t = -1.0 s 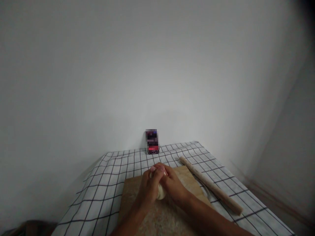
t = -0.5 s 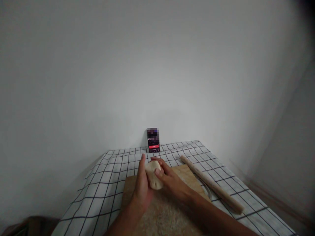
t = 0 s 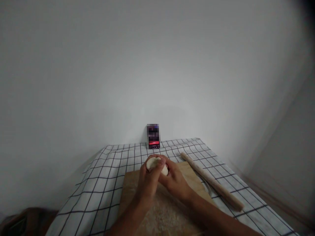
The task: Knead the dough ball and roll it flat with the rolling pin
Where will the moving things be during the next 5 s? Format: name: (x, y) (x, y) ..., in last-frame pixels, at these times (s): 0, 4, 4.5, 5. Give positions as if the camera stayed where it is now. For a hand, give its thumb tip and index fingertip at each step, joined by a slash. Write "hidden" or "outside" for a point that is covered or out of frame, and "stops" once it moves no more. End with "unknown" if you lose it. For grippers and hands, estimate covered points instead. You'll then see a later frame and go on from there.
pale dough ball: (157, 167) (162, 170) (165, 182) (158, 170)
right hand: (151, 174)/(151, 162) (171, 151)/(159, 149) (169, 152)/(162, 145) unknown

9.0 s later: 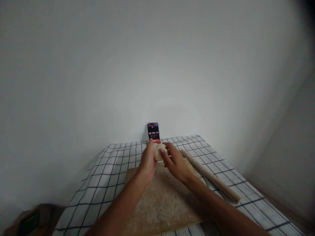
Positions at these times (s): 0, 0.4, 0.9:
pale dough ball: (159, 152) (161, 159) (158, 160)
left hand: (151, 137)/(159, 143) (159, 143)/(161, 151) (157, 147)/(157, 156)
right hand: (160, 151)/(158, 147) (159, 147)/(160, 156) (153, 162)/(157, 161)

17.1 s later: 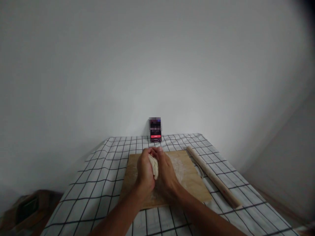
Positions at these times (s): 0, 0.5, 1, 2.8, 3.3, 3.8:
pale dough ball: (154, 167) (164, 156) (172, 147) (169, 148) (144, 157) (151, 159)
left hand: (154, 148)/(154, 154) (154, 147)/(160, 155) (156, 137)/(150, 131) (151, 141)/(143, 149) unknown
right hand: (160, 148)/(149, 154) (155, 149)/(151, 148) (169, 138)/(165, 141) (165, 139)/(163, 140) (143, 145)/(142, 143) (142, 148)/(145, 132)

